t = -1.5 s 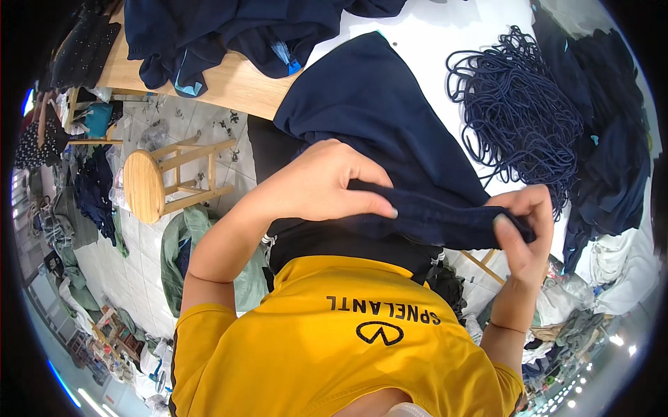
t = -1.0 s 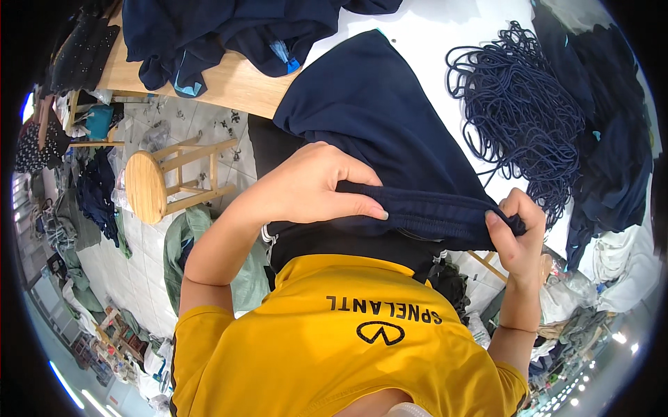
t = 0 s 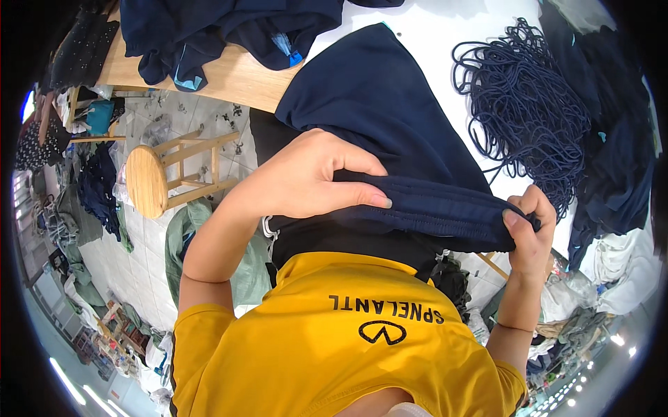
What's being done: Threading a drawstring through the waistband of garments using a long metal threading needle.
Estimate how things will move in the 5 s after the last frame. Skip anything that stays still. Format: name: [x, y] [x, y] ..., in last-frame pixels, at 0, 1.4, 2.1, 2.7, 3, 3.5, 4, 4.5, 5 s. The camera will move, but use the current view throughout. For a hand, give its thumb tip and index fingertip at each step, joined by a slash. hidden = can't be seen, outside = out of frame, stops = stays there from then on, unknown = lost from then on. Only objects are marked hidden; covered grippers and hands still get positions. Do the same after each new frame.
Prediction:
navy shorts with light blue trim: [386, 138] [360, 107] [393, 122] [373, 94] [359, 96] [333, 100] [391, 151] [383, 147] [377, 120]
navy drawstring: hidden [477, 191] [485, 192] [491, 192] [484, 179] [472, 159] [460, 141] stops
left hand: [376, 206]/[379, 190] [255, 68]/[275, 52] [396, 205]/[389, 190] [240, 54]/[236, 37] unknown
right hand: [504, 216]/[527, 224] [450, 212]/[488, 149] [478, 224]/[480, 183] [495, 158]/[528, 115] [441, 214]/[460, 163] [464, 187]/[490, 135] [485, 202]/[491, 211] [490, 215]/[506, 222] [464, 202]/[465, 186]

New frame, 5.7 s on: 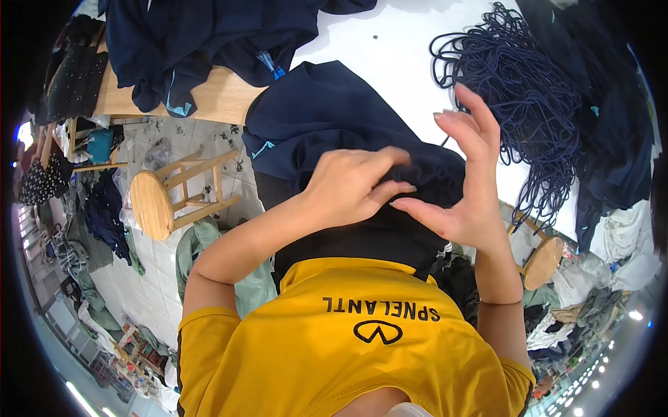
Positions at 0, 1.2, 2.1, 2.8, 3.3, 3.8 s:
navy shorts with light blue trim: [344, 127] [365, 141] [349, 138] [225, 123] [126, 101] [393, 139]
navy drawstring: [447, 140] hidden hidden [351, 168] [214, 182] [304, 185]
left hand: [395, 188]/[395, 170] [360, 160]/[364, 155] [396, 217]/[360, 200] [95, 161]/[104, 146] [141, 145]/[138, 119] [396, 183]/[363, 173]
right hand: [406, 196]/[432, 119] [494, 148]/[492, 155] [443, 218]/[440, 146] [450, 170]/[451, 152] [528, 178]/[545, 114] [487, 202]/[489, 200]

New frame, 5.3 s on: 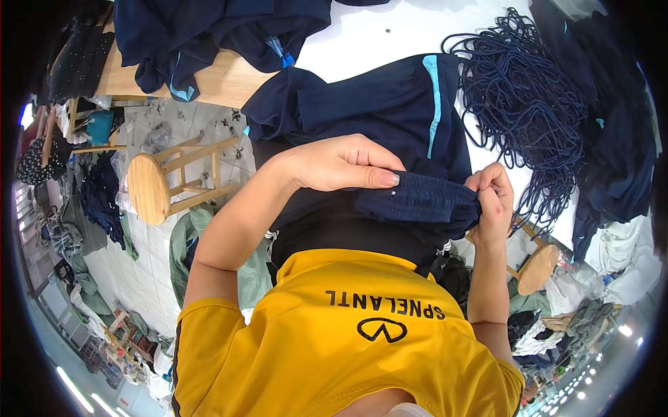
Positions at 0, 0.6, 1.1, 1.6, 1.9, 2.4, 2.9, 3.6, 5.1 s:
navy shorts with light blue trim: [376, 125] [376, 125] [375, 105] [381, 107] [460, 125] [414, 124] [405, 120] [406, 123] [432, 116]
long metal threading needle: [394, 192] [341, 97] [352, 96] [133, 154] [107, 169] [321, 62] [322, 89] [337, 102] hidden
navy drawstring: hidden hidden hidden [239, 132] [289, 138] [390, 114] [413, 109] [430, 134] hidden
left hand: [396, 184]/[402, 197] [332, 90]/[356, 85] [361, 119]/[396, 116] [73, 177]/[81, 170] [78, 179]/[82, 167] [263, 42]/[277, 39] [272, 59]/[280, 66] [279, 68]/[290, 77] [400, 158]/[387, 97]
right hand: [478, 190]/[481, 185] [423, 164]/[416, 138] [372, 193]/[426, 123] [514, 124]/[562, 91] [570, 152]/[595, 133] [400, 153]/[388, 107] [401, 143]/[397, 118] [404, 157]/[397, 127] [467, 105]/[484, 56]

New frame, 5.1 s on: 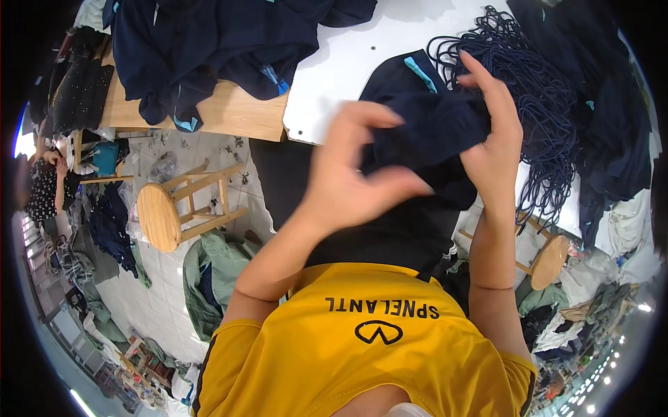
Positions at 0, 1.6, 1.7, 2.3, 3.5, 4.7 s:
navy shorts with light blue trim: [423, 125] outside stops
long metal threading needle: hidden [465, 265] [467, 261] [462, 247] [368, 186] hidden
navy drawstring: hidden hidden hidden hidden [406, 123] [402, 110]
left hand: [393, 170]/[374, 115] outside unknown
right hand: [450, 111]/[459, 62] [529, 122]/[536, 96] [522, 118]/[528, 93] [501, 135]/[504, 128] [335, 303]/[327, 300] [474, 125]/[476, 86]

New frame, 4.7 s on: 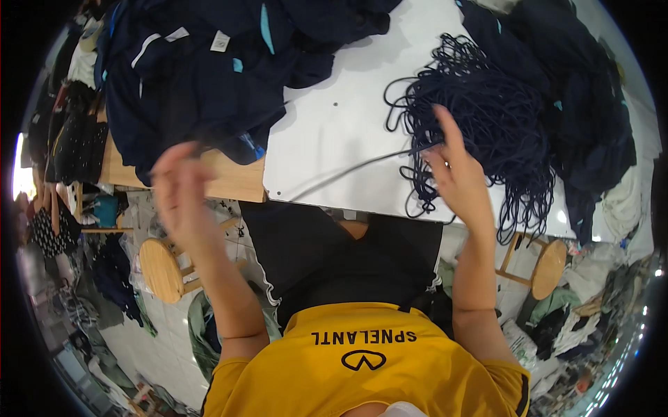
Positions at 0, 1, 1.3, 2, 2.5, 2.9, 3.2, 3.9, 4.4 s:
long metal threading needle: hidden [236, 181] [285, 190] [270, 185] [261, 182] [256, 185] [259, 187] [289, 196] [449, 137]
navy drawstring: [360, 166] [354, 178] [360, 179] [334, 185] [329, 182] [329, 181] [331, 181] [330, 198] [350, 186]
left hand: [192, 168]/[192, 147] [198, 188]/[201, 175] [249, 184]/[254, 174] [235, 185]/[237, 176] [228, 186]/[226, 170] [229, 191]/[224, 171] [230, 193]/[225, 172] [275, 189]/[275, 169] [136, 124]/[126, 137]
right hand: [433, 165]/[429, 128] [553, 155]/[555, 145] [386, 175]/[384, 168] [340, 177]/[342, 169] [340, 187]/[339, 187] [346, 178]/[343, 185] [347, 173]/[339, 179] [359, 177]/[366, 143] [439, 160]/[426, 179]

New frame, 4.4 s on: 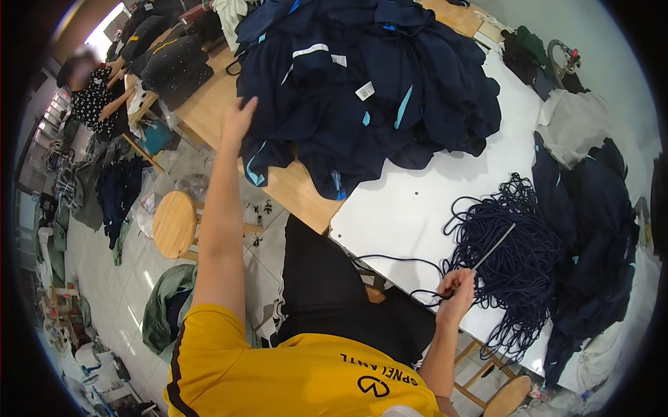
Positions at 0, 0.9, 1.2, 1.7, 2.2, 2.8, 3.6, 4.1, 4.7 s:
long metal threading needle: [486, 256] [372, 261] [430, 241] [370, 275] [441, 261] [434, 218] [429, 201] stops
navy drawstring: [402, 260] [374, 285] hidden hidden hidden hidden hidden hidden hidden
navy shorts with white label: hidden [433, 240] [420, 239] [413, 237] [402, 243] [412, 226] stops
left hand: [259, 97]/[241, 100] [406, 228]/[392, 205] [382, 213]/[393, 208] [363, 218]/[377, 201] [364, 211]/[385, 212] [387, 392]/[400, 408] [368, 292]/[370, 310] [351, 233]/[353, 275] [461, 256]/[508, 326]
right hand: [472, 270]/[455, 280] [381, 289]/[395, 290] [412, 273]/[412, 274] [377, 301]/[381, 294] [410, 284]/[407, 287] [411, 246]/[416, 253] [417, 228]/[420, 232] stops

